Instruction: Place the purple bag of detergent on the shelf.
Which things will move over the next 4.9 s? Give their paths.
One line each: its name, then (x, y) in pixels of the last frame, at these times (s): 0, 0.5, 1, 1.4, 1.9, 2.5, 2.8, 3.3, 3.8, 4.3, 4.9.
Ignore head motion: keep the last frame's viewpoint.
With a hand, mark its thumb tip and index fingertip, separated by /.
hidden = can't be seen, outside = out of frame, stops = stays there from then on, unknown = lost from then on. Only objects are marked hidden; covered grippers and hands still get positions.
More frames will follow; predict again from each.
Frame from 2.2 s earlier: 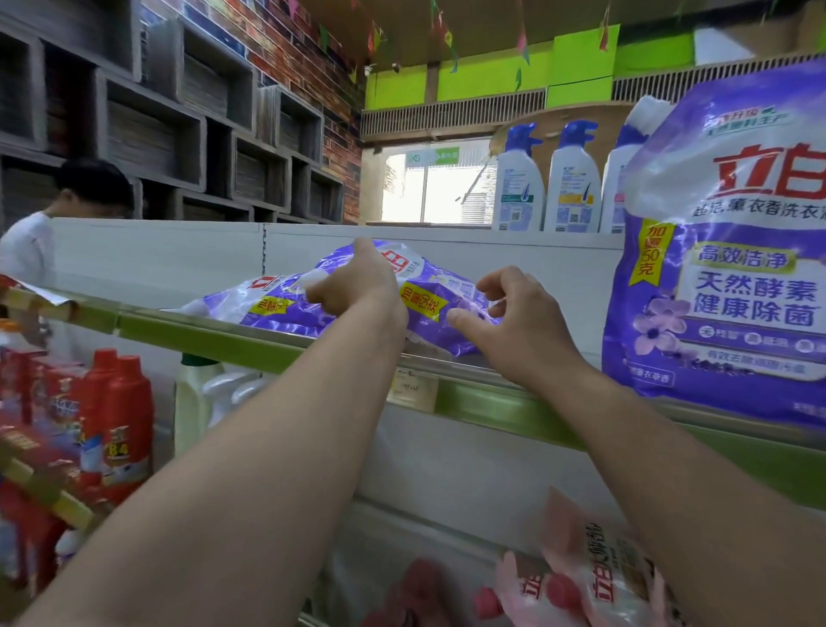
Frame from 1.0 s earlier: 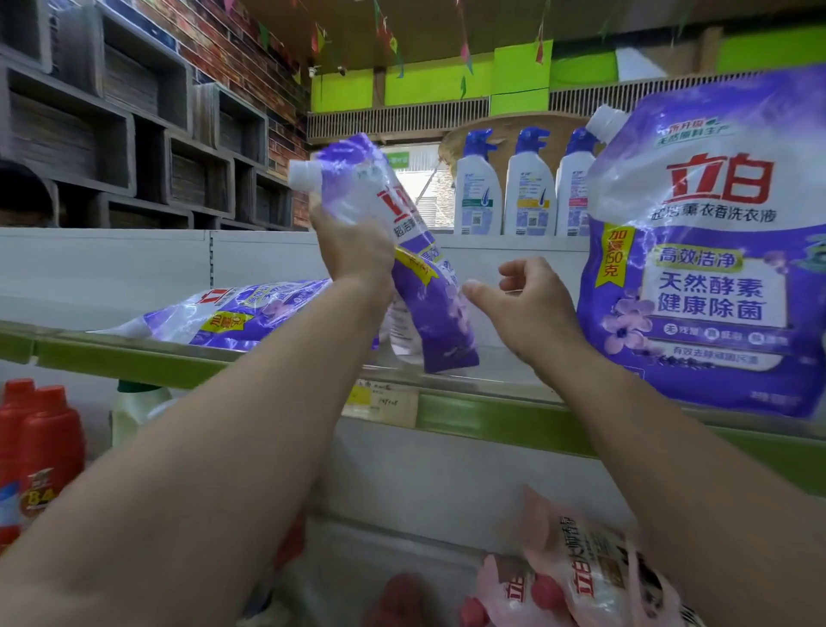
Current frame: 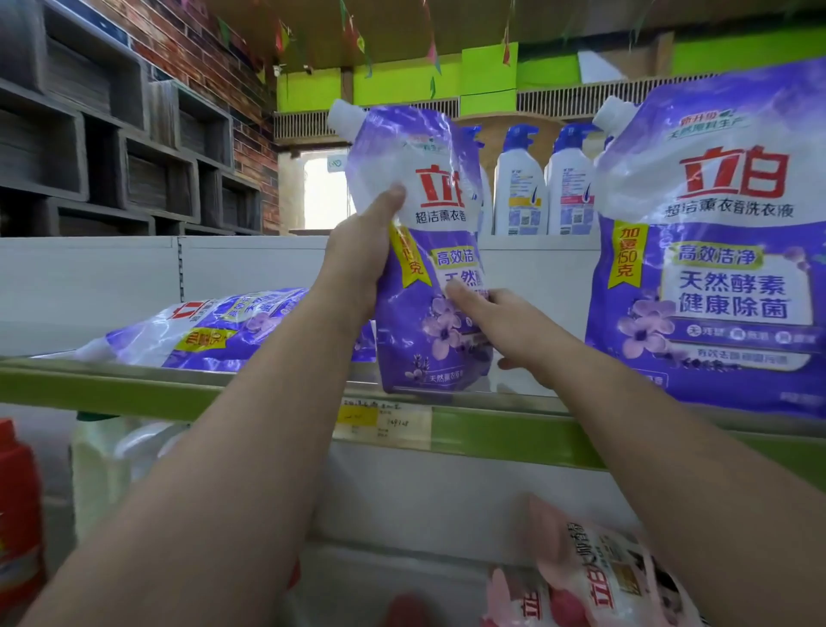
purple detergent pouch: (426, 252) (434, 249) (434, 260) (453, 256) (468, 247) (489, 255) (491, 254) (490, 254) (495, 255) (492, 253) (502, 248)
left hand: (407, 194)/(412, 211) (446, 308)/(435, 286) (411, 309)/(430, 305) (412, 299)/(412, 302) (382, 233)/(411, 288) (412, 240)/(437, 285) (407, 240)/(437, 285) (402, 251)/(428, 294) (402, 253)/(416, 291) (424, 247)/(389, 256) (317, 276)/(303, 290)
right hand: (447, 275)/(456, 303) (467, 283)/(493, 299) (490, 282)/(501, 316) (471, 304)/(499, 307) (465, 310)/(512, 297) (491, 336)/(535, 299) (495, 334)/(535, 300) (498, 333)/(536, 302) (497, 328)/(539, 303) (517, 302)/(579, 272) (389, 330)/(412, 290)

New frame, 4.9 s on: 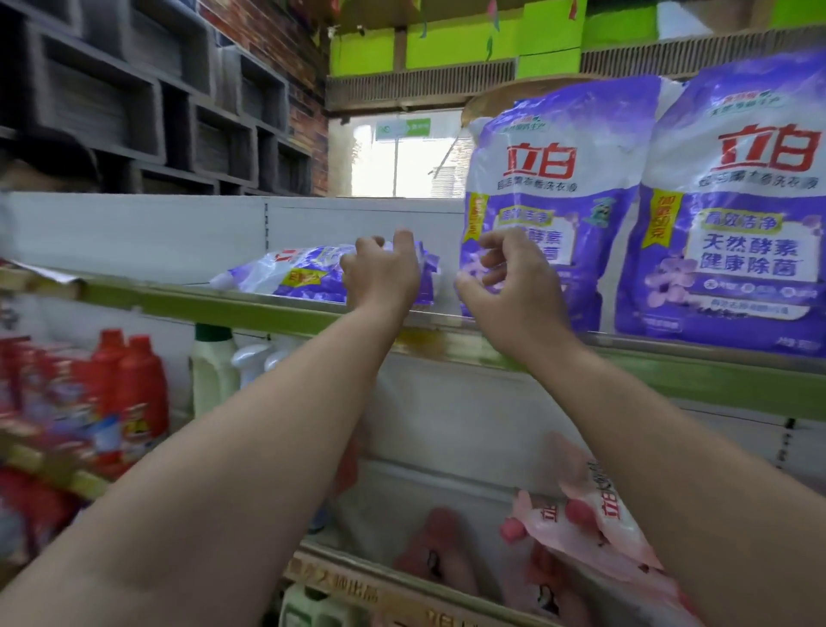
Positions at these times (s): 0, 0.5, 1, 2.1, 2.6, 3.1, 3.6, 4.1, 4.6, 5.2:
purple detergent pouch: (316, 274) (316, 274) (315, 267) (329, 268) (327, 268) (331, 216) (353, 227) (343, 211) (327, 218) (327, 197)
left hand: (398, 228)/(382, 241) (333, 234)/(326, 247) (304, 239)/(280, 244) (324, 241)/(299, 255) (299, 241)/(281, 260) (304, 134)/(316, 131) (376, 160)/(370, 145) (385, 225)/(374, 261) (378, 240)/(375, 241) (327, 224)/(338, 216)
right hand: (456, 269)/(475, 240) (367, 267)/(391, 238) (327, 267)/(353, 253) (328, 270)/(363, 260) (332, 267)/(363, 258) (342, 264)/(387, 235) (384, 237)/(400, 249) (390, 237)/(402, 246) (352, 263)/(380, 239) (380, 200)/(422, 221)

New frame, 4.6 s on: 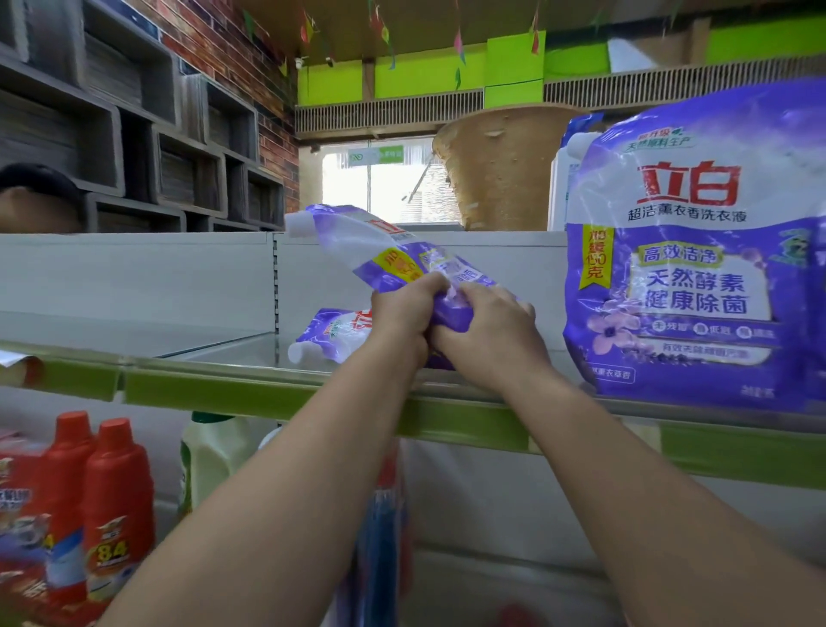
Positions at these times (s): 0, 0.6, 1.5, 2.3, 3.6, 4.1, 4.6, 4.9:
purple detergent pouch: (407, 265) (410, 238) (430, 249) (465, 250) (463, 249) (463, 250) (476, 250) (464, 251)
purple detergent pouch: (346, 336) (346, 336) (346, 336) (346, 336) (344, 332) (298, 334) (318, 333) (318, 333)
left hand: (454, 288)/(444, 287) (383, 269)/(402, 259) (327, 241)/(351, 275) (383, 251)/(407, 297) (341, 343)/(338, 321) (360, 280)/(361, 282) (406, 233)/(417, 267) (393, 237)/(416, 278)
right hand: (429, 321)/(454, 286) (464, 238)/(497, 259) (443, 283)/(458, 280) (478, 267)/(497, 282) (484, 267)/(501, 282) (481, 267)/(496, 285) (492, 268)/(509, 279) (475, 269)/(492, 280)

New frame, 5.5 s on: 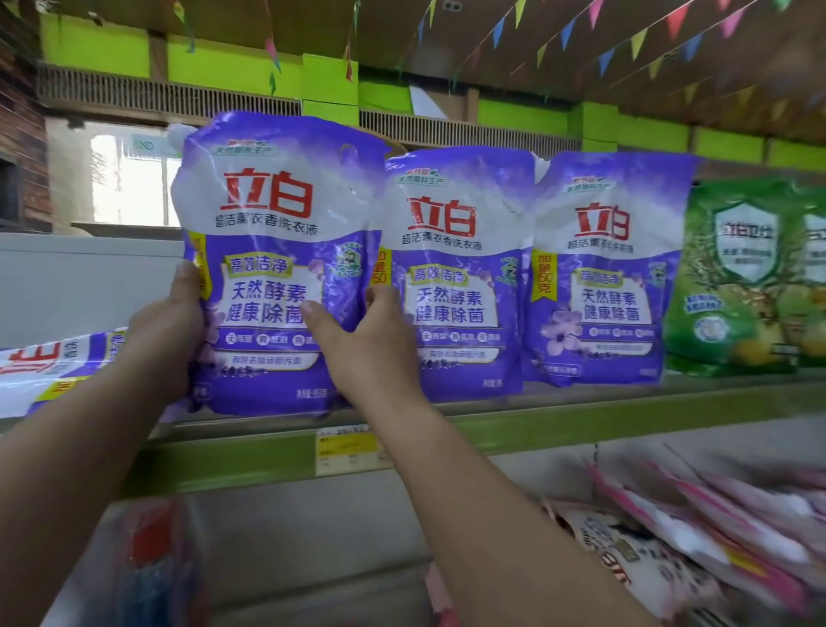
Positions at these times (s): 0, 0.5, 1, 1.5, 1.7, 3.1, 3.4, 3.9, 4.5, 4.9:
purple detergent pouch: (277, 265) (272, 262) hidden hidden hidden hidden (318, 257) (340, 260) (353, 264) (356, 263)
left hand: (194, 251)/(210, 309) (131, 300)/(164, 335) unknown
right hand: (301, 294)/(350, 289) (461, 273)/(515, 278) unknown

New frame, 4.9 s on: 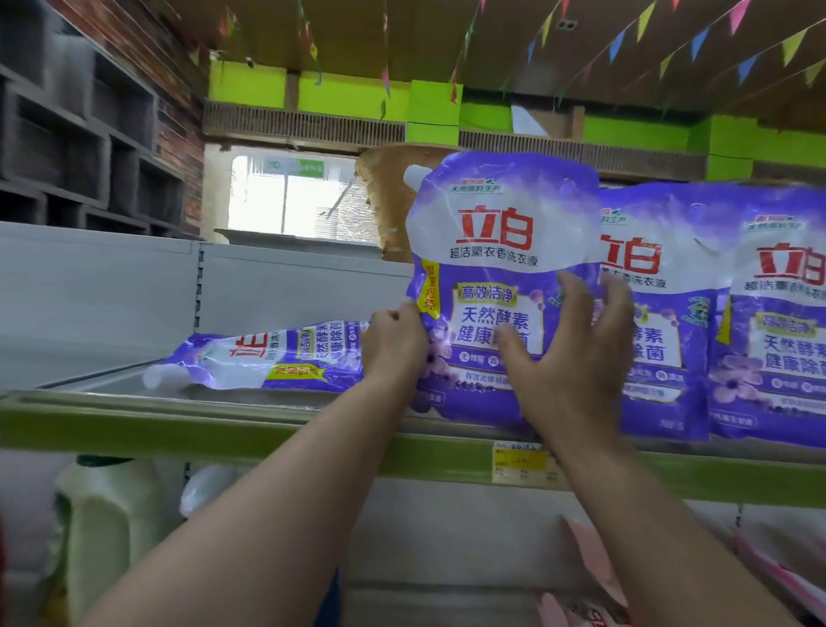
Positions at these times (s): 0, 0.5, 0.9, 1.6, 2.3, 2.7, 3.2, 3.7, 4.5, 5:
purple detergent pouch: (284, 358) (284, 358) (284, 358) (248, 361) (251, 359) (226, 349) (164, 357) (191, 351) (200, 340) (212, 303)
left hand: (400, 297)/(406, 315) (323, 320)/(318, 329) (323, 335)/(306, 344) (304, 379)/(290, 367) (269, 359)/(278, 360) (235, 314)/(249, 306) (264, 306)/(267, 310) (243, 297)/(276, 326) (237, 339)/(263, 331) (242, 291)/(247, 283)
right hand: (498, 320)/(560, 276) (347, 370)/(362, 331) (313, 383)/(325, 337) (290, 364)/(311, 324) (292, 357)/(312, 319) (267, 362)/(304, 295) (293, 312)/(294, 321) (285, 306)/(306, 313) (251, 300)/(282, 288) (308, 270)/(358, 295)

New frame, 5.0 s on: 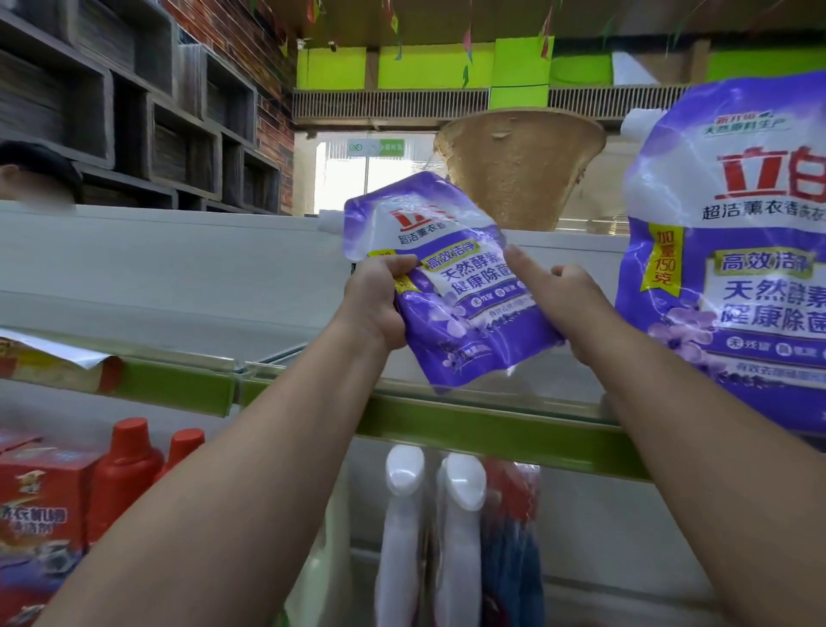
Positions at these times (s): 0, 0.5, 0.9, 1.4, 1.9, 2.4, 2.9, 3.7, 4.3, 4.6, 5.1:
purple detergent pouch: (449, 278) (467, 258) (486, 242) (489, 239) (491, 247) (491, 245) (483, 240) (485, 244) (489, 238) (495, 233) (495, 233)
left hand: (429, 268)/(435, 258) (396, 197)/(407, 232) (409, 187)/(407, 236) (445, 205)/(376, 191) (433, 211)/(391, 207) (440, 223)/(384, 214) (432, 221)/(384, 218) (433, 231)/(392, 222) (494, 257)/(444, 229) (595, 277)/(543, 239) (810, 412)/(787, 457)
right hand: (502, 241)/(534, 270) (490, 265)/(512, 288) (491, 270)/(540, 281) (487, 284)/(550, 288) (467, 317)/(541, 288) (466, 318)/(539, 290) (463, 330)/(533, 283) (464, 333)/(530, 285) (515, 327)/(561, 296) (569, 326)/(609, 298) (769, 432)/(766, 469)

